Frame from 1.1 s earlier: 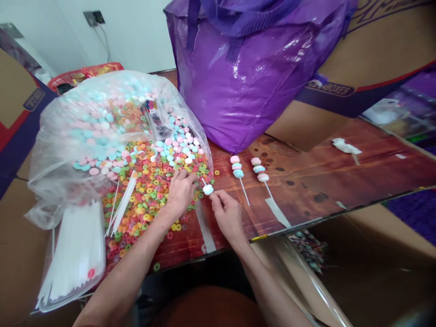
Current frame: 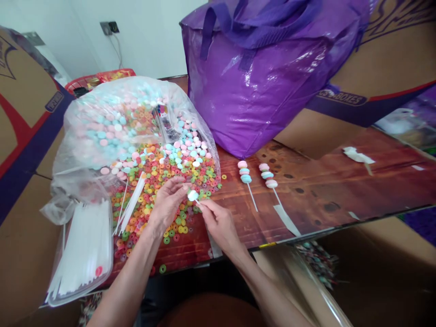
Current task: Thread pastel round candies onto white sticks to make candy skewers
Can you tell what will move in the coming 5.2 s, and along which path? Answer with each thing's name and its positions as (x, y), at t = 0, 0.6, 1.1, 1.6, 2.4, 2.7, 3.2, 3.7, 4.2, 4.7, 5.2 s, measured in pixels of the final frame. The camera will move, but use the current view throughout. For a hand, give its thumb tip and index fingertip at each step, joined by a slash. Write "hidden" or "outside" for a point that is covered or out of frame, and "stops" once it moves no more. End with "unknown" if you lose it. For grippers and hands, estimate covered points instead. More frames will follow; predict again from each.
white skewer stick: (198, 202) (221, 192) (219, 193) (219, 194) (222, 194) (211, 199) (198, 208) (195, 208) (211, 194) (216, 194) (217, 194)
blue and white round candy: (193, 195) (219, 187) (218, 188) (217, 188) (219, 187) (209, 194) (195, 203) (193, 201) (208, 188) (213, 190) (214, 189)
blue and white round candy: hidden hidden hidden (194, 176) (191, 180) (190, 181) (181, 184) (191, 189) (202, 181) (207, 180) (207, 180)
green ring candy: (189, 191) (217, 181) (215, 181) (214, 183) (217, 181) (205, 188) (191, 197) (198, 191) (204, 185) (210, 185) (211, 185)
left hand: (190, 186)/(184, 180) (198, 167)/(203, 163) (203, 166)/(206, 169) (198, 177)/(197, 181) (202, 187)/(204, 184) (195, 183)/(191, 178) (186, 187)/(183, 180) (189, 190)/(194, 185) (191, 175)/(195, 169) (189, 163)/(194, 163) (197, 164)/(198, 164)
right hand: (201, 205)/(195, 209) (221, 193)/(217, 201) (221, 194)/(216, 202) (219, 195)/(216, 203) (222, 195)/(218, 202) (213, 202)/(211, 211) (201, 209)/(200, 220) (196, 208)/(197, 219) (212, 194)/(210, 203) (217, 194)/(213, 202) (217, 194)/(214, 202)

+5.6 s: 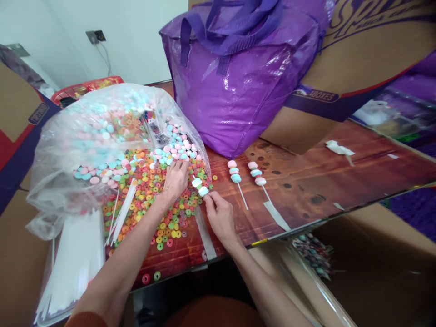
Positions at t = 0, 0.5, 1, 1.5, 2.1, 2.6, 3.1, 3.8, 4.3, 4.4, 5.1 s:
blue and white round candy: (197, 183) (198, 182) (197, 182) (197, 182) (195, 183) (191, 185) (187, 186) (195, 184) stops
green ring candy: (200, 187) (200, 187) (200, 187) (201, 187) (198, 187) (195, 189) (190, 189) (198, 187) stops
left hand: (187, 171)/(190, 166) (190, 170)/(192, 168) (186, 170)/(192, 169) (183, 168)/(188, 167) (188, 173)/(190, 168) (188, 180)/(184, 175) (187, 180)/(181, 178) (178, 170)/(181, 168) (167, 167)/(174, 166) (167, 169)/(172, 168) (175, 185)/(181, 183)

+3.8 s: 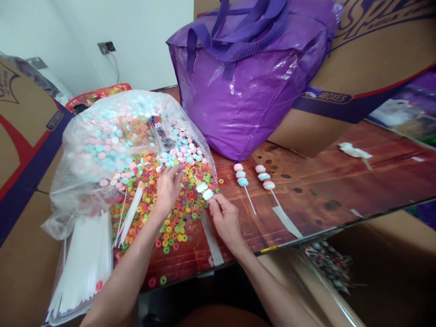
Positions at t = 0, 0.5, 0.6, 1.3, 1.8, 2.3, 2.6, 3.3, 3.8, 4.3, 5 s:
white skewer stick: (211, 199) (209, 201) (209, 201) (210, 201) (211, 201) (211, 201) (210, 202) (199, 209) stops
blue and white round candy: (208, 194) (206, 197) (206, 196) (206, 196) (208, 196) (207, 196) (206, 197) (196, 205) stops
blue and white round candy: (202, 187) (199, 190) (199, 189) (199, 189) (201, 189) (200, 189) (199, 189) (187, 199) (185, 199) (186, 198) (191, 201)
blue and white round candy: hidden hidden hidden (185, 190) (187, 190) (184, 195) (184, 198) (168, 191) (171, 189) (176, 190) (187, 195)
green ring candy: (204, 191) (202, 193) (202, 192) (202, 192) (204, 192) (203, 193) (202, 194) (191, 203) (190, 202) (190, 202) (193, 204)
left hand: (184, 173)/(187, 171) (173, 170)/(180, 168) (173, 172)/(178, 171) (181, 188)/(187, 186) (187, 181)/(188, 182) (184, 193)/(189, 195) (182, 202)/(188, 195) (173, 193)/(169, 188) (170, 190)/(170, 184) (176, 193)/(174, 187) (186, 198)/(189, 192)
right hand: (211, 200)/(210, 209) (210, 202)/(208, 210) (210, 202)/(208, 210) (210, 201)/(208, 209) (210, 201)/(209, 209) (211, 202)/(208, 209) (210, 203)/(207, 209) (200, 210)/(201, 218) stops

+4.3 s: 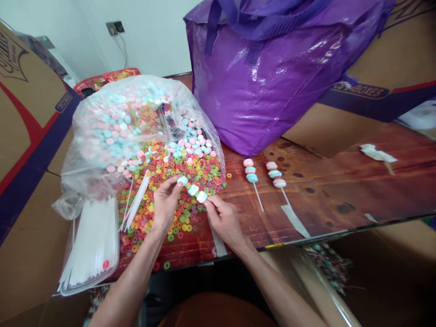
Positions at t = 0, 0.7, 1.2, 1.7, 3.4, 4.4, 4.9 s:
white skewer stick: (206, 201) (207, 202) (223, 199) (268, 187) stops
blue and white round candy: (202, 196) (203, 198) (218, 193) (266, 180) stops
blue and white round candy: (193, 190) (198, 193) (211, 188) (264, 172) stops
blue and white round candy: (183, 181) (194, 187) (205, 182) (261, 165) stops
bunch of white sticks: (138, 200) (138, 200) (138, 200) (140, 188) (140, 195) (252, 203) (241, 189)
left hand: (184, 183)/(181, 178) (194, 190)/(196, 184) (190, 191)/(189, 179) (146, 191)/(149, 192) (139, 203)/(137, 188) (232, 175)/(235, 177) (194, 174)/(196, 174)
right hand: (206, 202)/(205, 210) (207, 202)/(207, 211) (227, 199)/(226, 210) (243, 190)/(239, 186) (149, 202)/(143, 202) (242, 192)/(241, 191) (240, 193)/(238, 188)

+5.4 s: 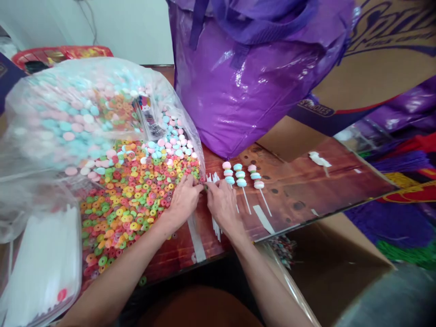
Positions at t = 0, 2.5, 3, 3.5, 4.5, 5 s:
left hand: (198, 191)/(201, 193) (38, 196)/(39, 196) (127, 291)/(129, 270) (143, 277)/(148, 281) (141, 233)/(148, 232) (147, 207)/(151, 202)
right hand: (209, 189)/(205, 186) (166, 183)/(163, 187) (177, 230)/(167, 229) (156, 238)/(151, 241) (157, 229)/(155, 232) (184, 193)/(179, 192)

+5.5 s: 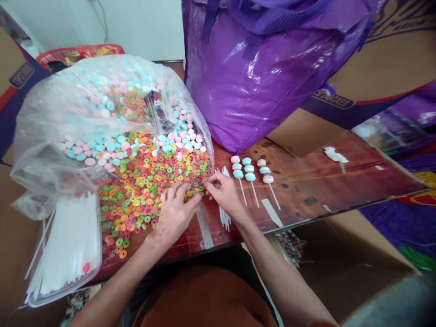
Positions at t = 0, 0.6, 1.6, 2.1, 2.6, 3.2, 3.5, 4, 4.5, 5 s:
left hand: (193, 204)/(198, 197) (169, 183)/(167, 179) (159, 202)/(161, 190) (160, 201)/(161, 191) unknown
right hand: (205, 182)/(208, 185) (188, 187)/(181, 187) (164, 167)/(159, 168) (56, 221)/(39, 236) (109, 201)/(104, 208) (227, 193)/(224, 193) (230, 191)/(226, 191) (211, 167)/(215, 162) (212, 167)/(210, 166) (211, 167)/(210, 164)

